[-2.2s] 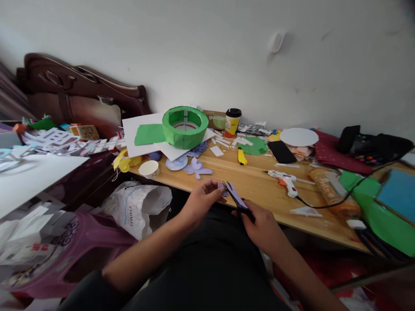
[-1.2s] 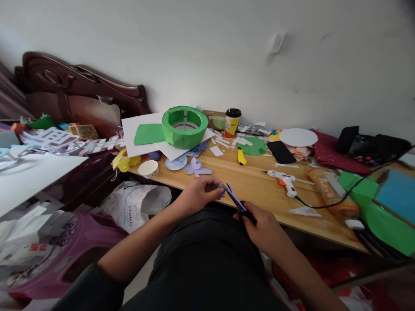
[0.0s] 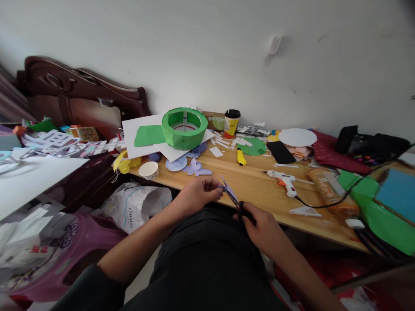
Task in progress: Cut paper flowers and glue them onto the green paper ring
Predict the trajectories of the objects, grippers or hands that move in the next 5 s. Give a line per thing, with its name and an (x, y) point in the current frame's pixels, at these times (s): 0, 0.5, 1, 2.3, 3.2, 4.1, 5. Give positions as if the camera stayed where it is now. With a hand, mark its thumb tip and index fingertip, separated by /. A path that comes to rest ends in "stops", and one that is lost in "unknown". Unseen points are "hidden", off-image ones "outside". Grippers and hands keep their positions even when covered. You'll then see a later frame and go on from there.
black-handled scissors: (239, 207) (239, 207) (250, 197) (241, 188) (236, 181) stops
large purple paper butterfly cutout: (198, 169) (198, 169) (198, 169) (198, 169) (202, 167) (206, 173) (217, 191)
small purple paper cutout: hidden hidden (216, 191) (210, 183) (221, 167) (231, 161) (231, 161)
purple paper scrap: (231, 192) (229, 191) (218, 213) (218, 213) (218, 213) (218, 213) hidden
left hand: (229, 192)/(225, 193) (228, 190)/(225, 195) (222, 190)/(219, 194) (211, 178)/(207, 187) (204, 172)/(206, 168) (200, 182)/(203, 173) (204, 191)/(214, 188)
right hand: (244, 217)/(236, 214) (244, 217)/(236, 214) (247, 203)/(243, 205) (245, 183)/(245, 185) (223, 165)/(221, 165) (236, 184)/(235, 179) (261, 224)/(255, 216)

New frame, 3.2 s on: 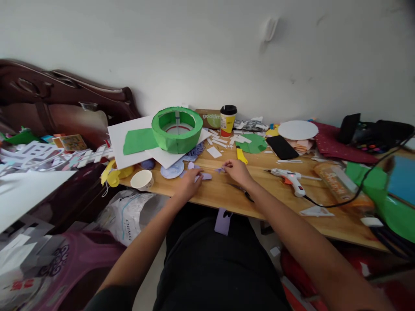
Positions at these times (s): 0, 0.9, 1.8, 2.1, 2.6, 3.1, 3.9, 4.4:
black-handled scissors: (246, 193) (246, 193) (246, 193) (263, 190) (237, 175) stops
white hot glue gun: (290, 179) (290, 179) (290, 179) (290, 179) (290, 179) (289, 176) (276, 191) (272, 191)
large purple paper butterfly cutout: (202, 175) (207, 180) (220, 201) (240, 200) (240, 200) (245, 198) (250, 190) (249, 190)
large purple paper butterfly cutout: hidden hidden (208, 178) (208, 177) (189, 176) (194, 179) stops
small purple paper cutout: (222, 170) (232, 164) stops
left hand: (203, 178)/(206, 173) (201, 190)/(202, 179) (206, 201)/(216, 196) (220, 195)/(231, 191) (212, 188)/(215, 180) (241, 222)/(241, 203) (258, 220)/(250, 199) (254, 218)/(250, 199)
right hand: (223, 168)/(221, 168) (240, 189)/(238, 182) (272, 233)/(264, 223) (262, 195)/(263, 187) (248, 178)/(243, 172) (294, 185)/(296, 185) (275, 199)/(275, 205) (272, 198)/(267, 195)

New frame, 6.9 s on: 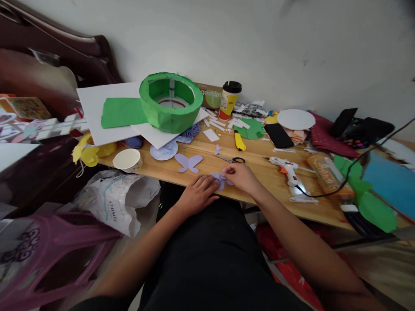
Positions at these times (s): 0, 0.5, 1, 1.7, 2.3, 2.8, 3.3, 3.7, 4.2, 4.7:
large purple paper butterfly cutout: (220, 180) (220, 180) (222, 180) (223, 180) (225, 178) (204, 146) (208, 147) stops
large purple paper butterfly cutout: (188, 163) (188, 163) (188, 163) (188, 163) (189, 161) (186, 177) (210, 180) (213, 182) (223, 182) (232, 183)
small purple paper cutout: (222, 175) (222, 176) (222, 176) (223, 177) (228, 176) (207, 144) (212, 145) stops
small purple paper cutout: (217, 149) (217, 149) (217, 149) (217, 149) (217, 149) (221, 149) (226, 148) (230, 147) (239, 154) (239, 154)
left hand: (218, 198)/(220, 184) (218, 198)/(220, 185) (218, 197)/(221, 186) (218, 196)/(221, 186) (195, 177)/(198, 167) (183, 191)/(187, 183) (207, 196)/(212, 187) (207, 181)/(211, 172) (220, 201)/(223, 185) (222, 198)/(225, 186)
right hand: (223, 175)/(223, 175) (224, 175)/(223, 176) (225, 175)/(224, 176) (226, 172)/(226, 173) (231, 173)/(231, 172) (209, 143)/(209, 145) (216, 145)/(218, 145) (229, 146)/(228, 146) (286, 167)/(295, 169) (292, 183)/(292, 177)

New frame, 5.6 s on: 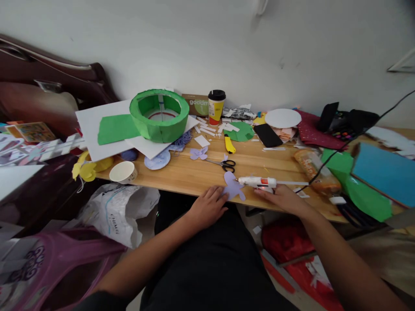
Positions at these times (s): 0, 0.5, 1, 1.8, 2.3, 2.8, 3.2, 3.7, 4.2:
white hot glue gun: (260, 182) (254, 185) (254, 186) (260, 187) (272, 187) (273, 166) stops
large purple paper butterfly cutout: (233, 187) (232, 189) (232, 189) (233, 188) (233, 187) (201, 185) (206, 184) stops
small purple paper cutout: (225, 157) (225, 157) (225, 157) (225, 157) (225, 157) (225, 157) (223, 156) (209, 176) (204, 179)
left hand: (228, 210)/(229, 195) (226, 209)/(229, 194) (226, 209)/(229, 195) (226, 208)/(229, 194) (224, 208)/(227, 195) (187, 193)/(193, 189) (191, 192)/(199, 187) (200, 196)/(204, 186) (199, 196)/(204, 186)
right hand: (256, 190)/(253, 189) (253, 194)/(250, 194) (253, 194)/(248, 192) (259, 196)/(255, 194) (270, 196)/(277, 198) (275, 168)/(283, 174) (223, 155)/(223, 156) (211, 175)/(211, 174) (207, 177)/(208, 178)

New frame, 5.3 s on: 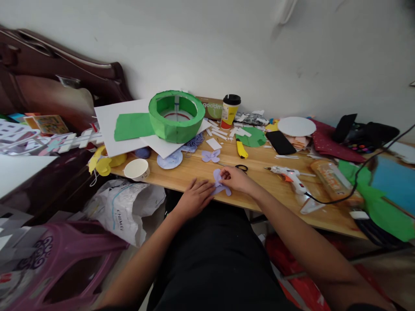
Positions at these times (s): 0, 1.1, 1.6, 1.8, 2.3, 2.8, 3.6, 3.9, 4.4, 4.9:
large purple paper butterfly cutout: (220, 183) (221, 183) (221, 183) (221, 183) (222, 192) (220, 193) stops
small purple paper cutout: (219, 180) (220, 180) (220, 180) (220, 180) (224, 185) (224, 188) stops
left hand: (213, 198)/(218, 188) (213, 197)/(217, 188) (210, 196)/(216, 185) (209, 197)/(214, 185) (206, 200)/(211, 194) (204, 200)/(205, 208) (202, 158)/(205, 150) (203, 160)/(206, 155) (198, 161)/(204, 154) (200, 162)/(206, 154)
right hand: (221, 181)/(221, 178) (223, 178)/(222, 179) (235, 171)/(235, 172) (242, 179)/(237, 177) (230, 180)/(226, 179) (231, 188)/(230, 189) (216, 147)/(214, 148) (213, 153)/(212, 153) (214, 155)/(214, 156) (213, 156)/(213, 156)

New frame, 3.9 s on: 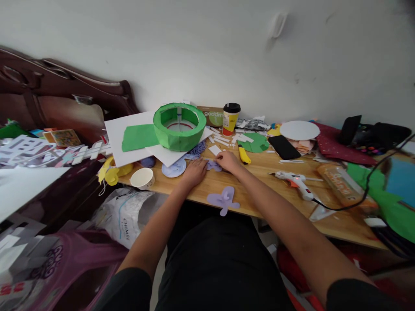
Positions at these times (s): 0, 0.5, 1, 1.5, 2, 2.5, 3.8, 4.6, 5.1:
left hand: (206, 167)/(209, 161) (202, 168)/(207, 161) (203, 169)/(209, 160) (206, 168)/(209, 162) (206, 168)/(209, 159) (203, 168)/(208, 161) (198, 177)/(201, 172) (196, 176)/(201, 172) unknown
right hand: (216, 160)/(215, 160) (217, 162)/(217, 162) (216, 163)/(216, 163) (217, 164)/(216, 164) (215, 163)/(217, 164) (247, 179)/(246, 178) (260, 197)/(261, 197) stops

